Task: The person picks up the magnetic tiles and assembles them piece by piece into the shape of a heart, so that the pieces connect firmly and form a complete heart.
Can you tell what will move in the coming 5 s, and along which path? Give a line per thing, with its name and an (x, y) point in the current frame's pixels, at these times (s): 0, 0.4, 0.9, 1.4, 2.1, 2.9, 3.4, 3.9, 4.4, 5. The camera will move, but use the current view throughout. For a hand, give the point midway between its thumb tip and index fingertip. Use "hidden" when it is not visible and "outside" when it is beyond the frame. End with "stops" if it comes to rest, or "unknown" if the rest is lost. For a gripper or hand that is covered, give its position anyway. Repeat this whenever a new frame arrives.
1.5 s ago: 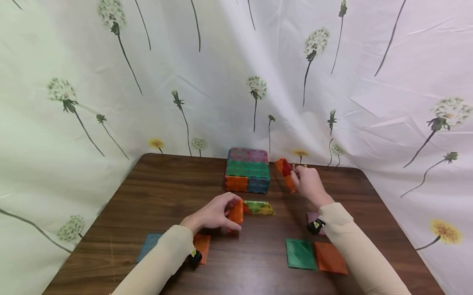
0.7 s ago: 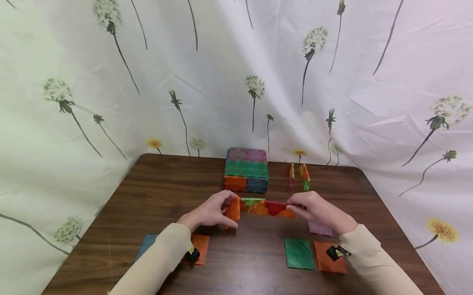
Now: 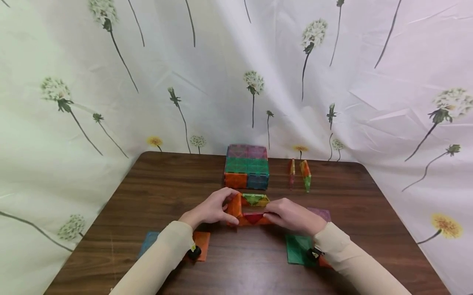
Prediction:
purple square magnetic tile: (321, 216) (321, 216) (318, 219) (310, 214) (275, 207) (273, 209) (273, 208) (275, 207) (275, 208) (272, 209)
orange square magnetic tile: (200, 245) (200, 245) (200, 245) (200, 245) (200, 245) (200, 245) (200, 245) (196, 246) (200, 237) (230, 201)
left hand: (231, 207) (231, 208) (231, 208) (231, 207) (231, 208) (231, 208) (224, 206) (198, 240) (195, 236) (225, 203)
right hand: (255, 219) (261, 214) (304, 220) (296, 211) (264, 205) (261, 210) (261, 209) (262, 209) (262, 209) (258, 210)

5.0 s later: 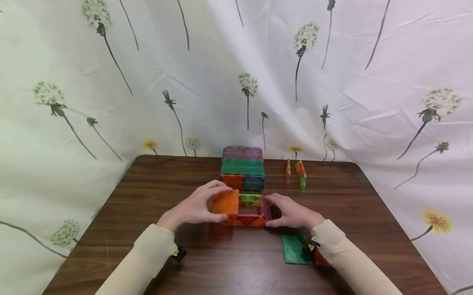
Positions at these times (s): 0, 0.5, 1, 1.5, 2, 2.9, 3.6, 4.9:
orange square magnetic tile: (230, 208) (230, 208) (230, 208) (227, 208) (225, 207) (225, 200) (226, 190) hidden
orange, green and yellow tile trapezoid: (249, 200) (249, 200) hidden hidden hidden (243, 196) (244, 187) (231, 182)
purple square magnetic tile: (266, 209) (262, 209) (261, 210) (262, 209) (262, 208) (263, 202) (262, 194) (241, 200)
orange square magnetic tile: (225, 202) (240, 204) (243, 205) (243, 205) (244, 205) (243, 213) (243, 201) (222, 198)
left hand: (221, 204) (235, 205) (225, 204) unknown
right hand: (254, 211) (251, 210) (249, 209) (248, 208) (248, 206) (248, 199) (248, 190) (237, 186)

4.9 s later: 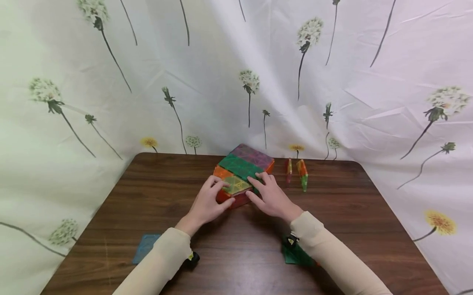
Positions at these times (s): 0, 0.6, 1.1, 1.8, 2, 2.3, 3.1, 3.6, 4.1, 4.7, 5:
orange, green and yellow tile trapezoid: (231, 181) (224, 176) (218, 166) (219, 161) stops
purple square magnetic tile: (242, 199) (232, 196) (221, 188) (218, 180) stops
orange square magnetic tile: (222, 197) (213, 191) hidden hidden hidden hidden hidden hidden hidden hidden hidden
blue square magnetic tile: (146, 247) (146, 247) (146, 247) (146, 247) (146, 247) (146, 247) (153, 250) (146, 256) (169, 235) (188, 224) (198, 221)
red, yellow and purple tile trapezoid: (289, 170) (289, 170) (289, 170) (289, 170) (289, 170) (289, 170) (289, 166) (289, 167) (290, 165) (285, 162) (272, 177)
left hand: (221, 193) (215, 190) (201, 180) (202, 174) (201, 176) (192, 188) (159, 245) (155, 248) (175, 228) (194, 215) (201, 213)
right hand: (238, 185) (250, 170) (250, 178) (251, 181) (253, 180) (272, 171) (281, 173) (281, 174) (286, 171) (285, 171) (275, 186)

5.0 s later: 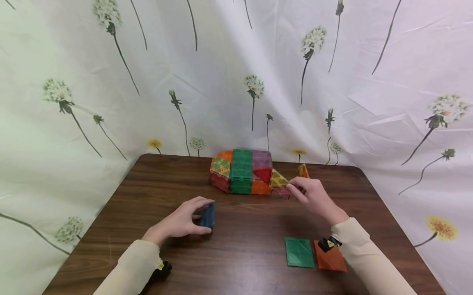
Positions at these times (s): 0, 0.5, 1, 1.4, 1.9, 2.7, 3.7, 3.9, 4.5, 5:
blue square magnetic tile: (208, 217) (220, 213) (234, 213) (239, 212) stops
red, yellow and purple tile trapezoid: (276, 179) (262, 207) (255, 210) (255, 207) stops
yellow, orange and green tile trapezoid: (304, 171) (304, 171) (304, 171) (304, 171) (304, 171) (305, 178) (303, 178) (301, 180) (276, 208) (264, 220)
left hand: (204, 214) (215, 212) (227, 213) (231, 212) stops
right hand: (278, 188) (265, 209) (257, 210) (255, 208) (257, 204) (301, 176) (303, 180) (302, 182) (280, 205) (265, 217)

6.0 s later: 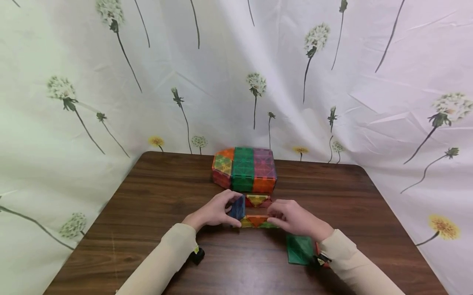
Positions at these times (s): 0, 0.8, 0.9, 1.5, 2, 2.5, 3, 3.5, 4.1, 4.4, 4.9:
green square magnetic tile: (301, 250) (298, 248) (295, 244) (282, 213) (274, 211) stops
orange square magnetic tile: (324, 257) (324, 257) (324, 257) (324, 257) (324, 257) (324, 257) (324, 257) (324, 257) (328, 250) (319, 237) (289, 209)
right hand: (258, 219) (282, 247) (281, 242) (270, 213) (263, 211) (263, 211) (280, 222) (303, 240) (312, 251) (302, 237) (275, 208)

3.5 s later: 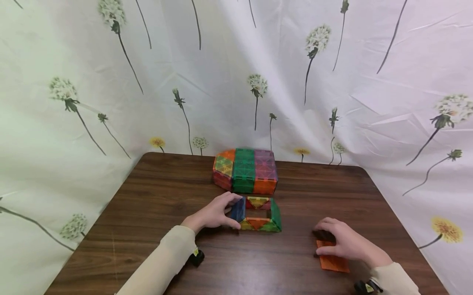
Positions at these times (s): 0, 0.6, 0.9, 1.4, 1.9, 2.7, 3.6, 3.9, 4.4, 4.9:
blue square magnetic tile: (238, 211) (238, 211) (239, 210) (238, 211) (238, 210) (238, 211) (238, 206) (238, 204) (237, 202) (236, 195)
red, yellow and purple tile trapezoid: (258, 202) (258, 202) (258, 202) (258, 202) (258, 202) hidden hidden hidden (256, 198) (254, 191)
green square magnetic tile: (276, 214) (276, 214) (276, 214) (276, 214) (276, 214) (276, 212) (276, 207) (276, 206) (273, 203) (271, 195)
orange square magnetic tile: (332, 256) (330, 252) (321, 240) (290, 211) (267, 206) (259, 208) (258, 206) (258, 207) (257, 213) (255, 205)
left hand: (233, 211) (233, 211) (232, 211) (232, 212) (233, 211) (232, 211) (234, 205) (236, 202) (235, 201) (233, 192)
right hand: (304, 241) (313, 253) (303, 239) (276, 210) (253, 206) (255, 209) (261, 207) (261, 202) (259, 198) (257, 192)

